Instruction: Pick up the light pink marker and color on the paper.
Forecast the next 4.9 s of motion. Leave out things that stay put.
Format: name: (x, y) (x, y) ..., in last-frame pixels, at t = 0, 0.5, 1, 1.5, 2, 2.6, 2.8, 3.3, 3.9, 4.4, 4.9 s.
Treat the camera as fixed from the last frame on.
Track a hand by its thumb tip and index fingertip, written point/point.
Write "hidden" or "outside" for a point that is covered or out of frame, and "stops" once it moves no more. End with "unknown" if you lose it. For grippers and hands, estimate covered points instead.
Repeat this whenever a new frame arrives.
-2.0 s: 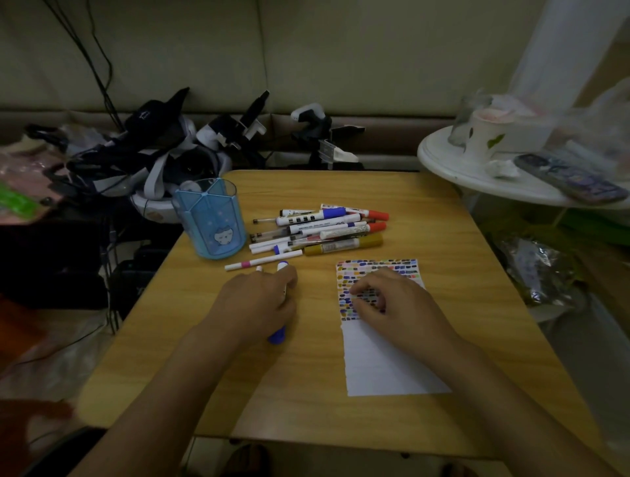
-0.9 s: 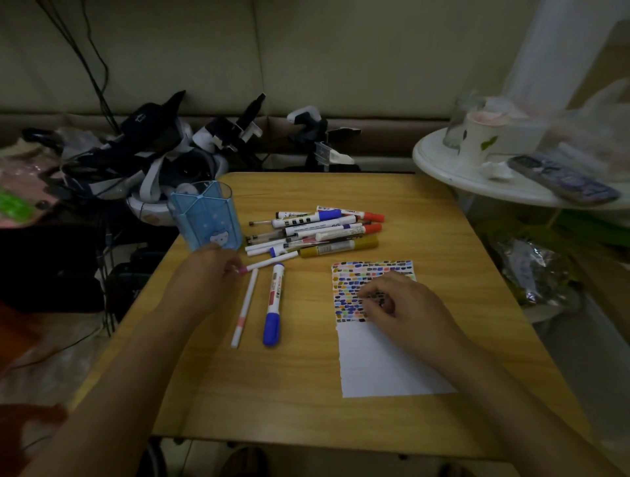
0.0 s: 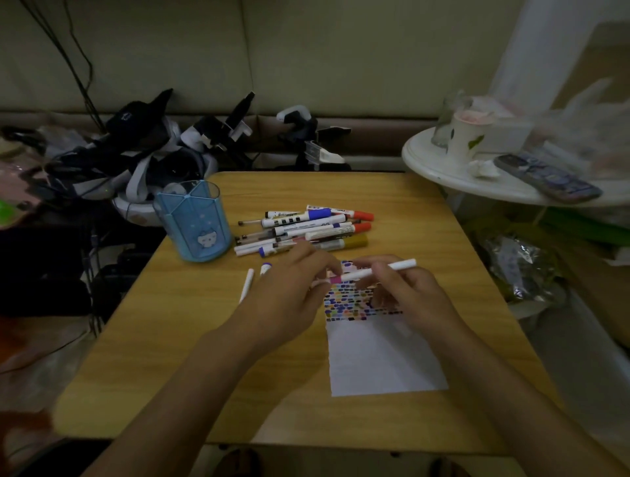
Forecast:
thin white marker with pink band: (366, 272) (399, 284) (404, 290) (422, 295) (418, 299) stops
left hand: (331, 281)/(344, 268) (375, 288)/(378, 291) (389, 289)/(383, 302) (366, 331)/(357, 276) (362, 347)/(355, 283) stops
right hand: (374, 261)/(355, 264) (384, 268)/(381, 288) (383, 276)/(379, 303) (408, 279)/(388, 291) (385, 309)/(384, 307) (379, 312)/(377, 312) stops

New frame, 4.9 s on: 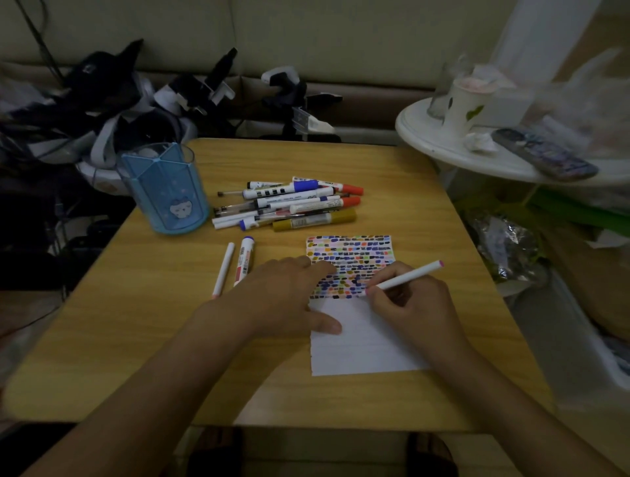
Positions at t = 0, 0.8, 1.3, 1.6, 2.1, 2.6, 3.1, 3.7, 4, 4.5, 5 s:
thin white marker with pink band: (402, 278) (399, 281) (400, 280) (400, 281) (419, 264) (407, 255) (371, 248) (346, 256) (347, 260) (349, 264) (315, 250)
left hand: (346, 326)/(341, 262) (345, 327)/(341, 261) (346, 328)/(341, 262) (345, 327)/(341, 262) (342, 311)/(337, 263) (295, 259)/(324, 233) (301, 261)/(314, 251) (306, 270)/(315, 260) (309, 273)/(325, 257) (308, 278)/(325, 260) (311, 271)/(323, 244)
right hand: (369, 290)/(368, 290) (366, 291)/(364, 290) (366, 291)/(364, 292) (367, 292)/(364, 293) (381, 267)/(379, 260) (379, 256)/(381, 254) (358, 245)/(355, 250) (341, 255)/(339, 254) (343, 260)/(339, 260) (340, 262)/(336, 269) (346, 244)/(334, 260)

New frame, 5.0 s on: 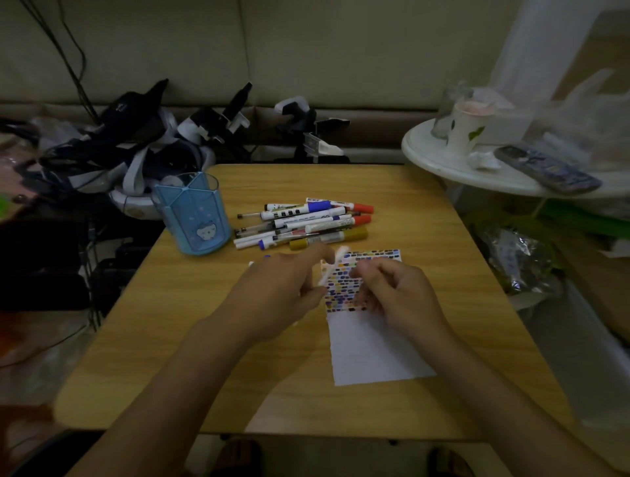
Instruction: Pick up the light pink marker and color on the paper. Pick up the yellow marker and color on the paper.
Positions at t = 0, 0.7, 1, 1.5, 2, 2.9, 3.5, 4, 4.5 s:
thin white marker with pink band: (333, 268) (285, 296) (277, 326) stops
thick golden-yellow marker: (329, 238) (329, 238) (329, 238) (329, 238) (340, 249) (342, 251) (372, 265) (380, 276) (391, 279)
left hand: (328, 287)/(338, 261) (301, 284)/(299, 283) (307, 269)/(304, 264) (323, 262)/(327, 237) (321, 261)/(325, 250) (315, 259)/(323, 258) (356, 272)/(365, 262) (365, 279)/(365, 239) (381, 284)/(373, 284)
right hand: (360, 261)/(349, 276) (374, 263)/(357, 282) (377, 266)/(359, 286) (384, 267)/(367, 285) (376, 284)/(366, 290) (359, 312)/(353, 286) (362, 293)/(358, 245) (379, 271)/(377, 268) (380, 264)/(381, 284)

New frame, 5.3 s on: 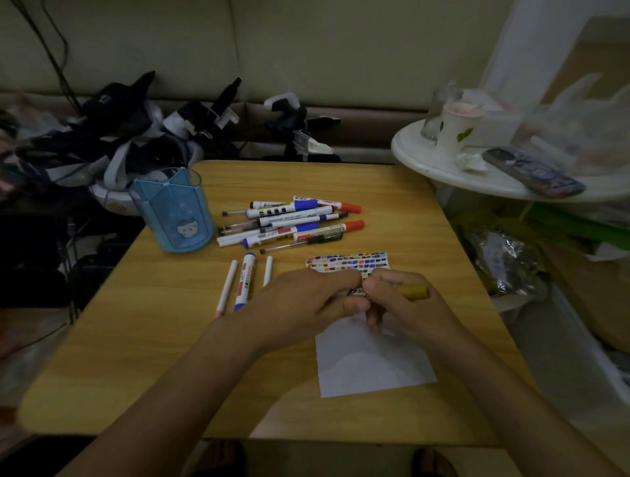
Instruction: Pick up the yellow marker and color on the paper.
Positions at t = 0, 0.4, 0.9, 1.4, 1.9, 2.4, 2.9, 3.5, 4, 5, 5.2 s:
thick golden-yellow marker: (376, 290) (406, 270) (405, 289) (401, 283) (402, 285) (398, 293) (397, 294) (398, 294) (402, 292) (400, 267) (395, 270)
left hand: (367, 299)/(361, 302) (355, 323)/(342, 255) (339, 334)/(331, 270) (331, 335)/(327, 271) (330, 336)/(326, 271) (329, 335)/(325, 271) (329, 335)/(326, 272) (328, 336)/(325, 272) (330, 336)/(326, 271) (296, 280)/(325, 234) (299, 279)/(317, 255)
right hand: (365, 278)/(361, 306) (411, 250)/(395, 283) (424, 247)/(387, 280) (380, 286)/(383, 288) (371, 296)/(376, 288) (366, 305)/(375, 299) (364, 306)/(374, 299) (365, 306)/(375, 300) (371, 302)/(379, 295) (381, 265)/(375, 265) (383, 267)/(378, 265)

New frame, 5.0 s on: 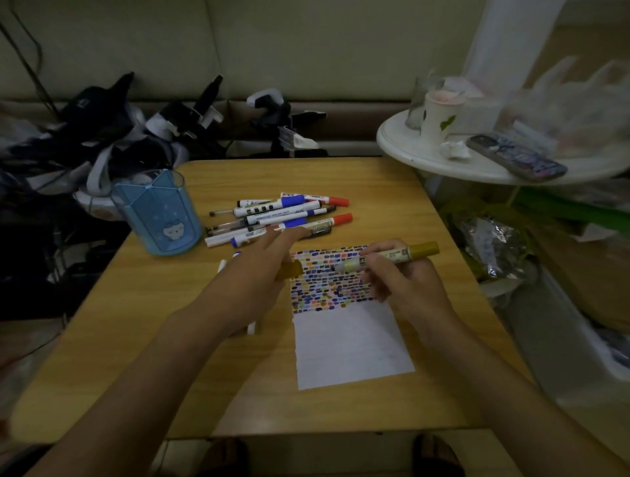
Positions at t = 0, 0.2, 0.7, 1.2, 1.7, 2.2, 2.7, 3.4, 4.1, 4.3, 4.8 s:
thick golden-yellow marker: (386, 258) (380, 262) (352, 266) (344, 265) (335, 263) (330, 269) (322, 271) (302, 259) (263, 296) (268, 297) (259, 261)
left hand: (285, 276)/(310, 228) (288, 275)/(303, 250) (296, 279)/(314, 259) (310, 280)/(320, 257) (309, 276)/(321, 245) (301, 275)/(309, 256) (296, 274)/(305, 252) (265, 239)/(274, 215) (283, 265)/(289, 260) (290, 274)/(293, 268) (284, 275)/(286, 264)
right hand: (367, 256)/(362, 256) (370, 258)/(365, 257) (353, 264)/(352, 258) (346, 269)/(342, 257) (367, 252)/(347, 252) (356, 264)/(347, 266) (349, 264)/(342, 278) (321, 269)/(313, 245) (321, 287)/(311, 261) (319, 301)/(316, 266) (316, 312)/(316, 269)

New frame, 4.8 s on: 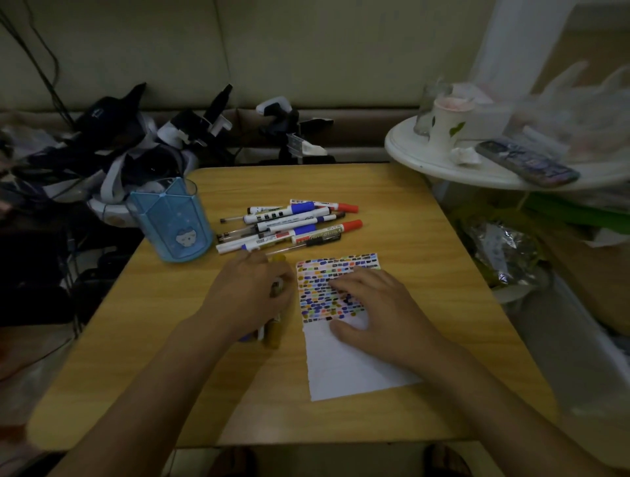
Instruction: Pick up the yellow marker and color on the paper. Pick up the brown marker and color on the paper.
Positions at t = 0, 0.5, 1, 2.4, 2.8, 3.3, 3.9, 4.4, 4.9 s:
clear pen with black grip: (303, 245) (303, 245) (305, 246) (352, 257) (391, 265) (392, 270) (408, 269) (412, 282) (404, 285)
left hand: (295, 282)/(297, 270) (292, 271)/(293, 254) (293, 270)/(296, 253) (332, 298)/(353, 270) (344, 288)/(352, 240) (344, 287)/(353, 282) (357, 291)/(345, 276) (343, 337)/(341, 279) (344, 337)/(342, 282)
right hand: (328, 319)/(327, 276) (325, 316)/(326, 270) (325, 319)/(326, 273) (355, 279)/(353, 243) (374, 257)/(362, 261) (359, 265)/(356, 273) (382, 261)/(366, 271) (368, 299)/(366, 298) (366, 303)/(365, 306)

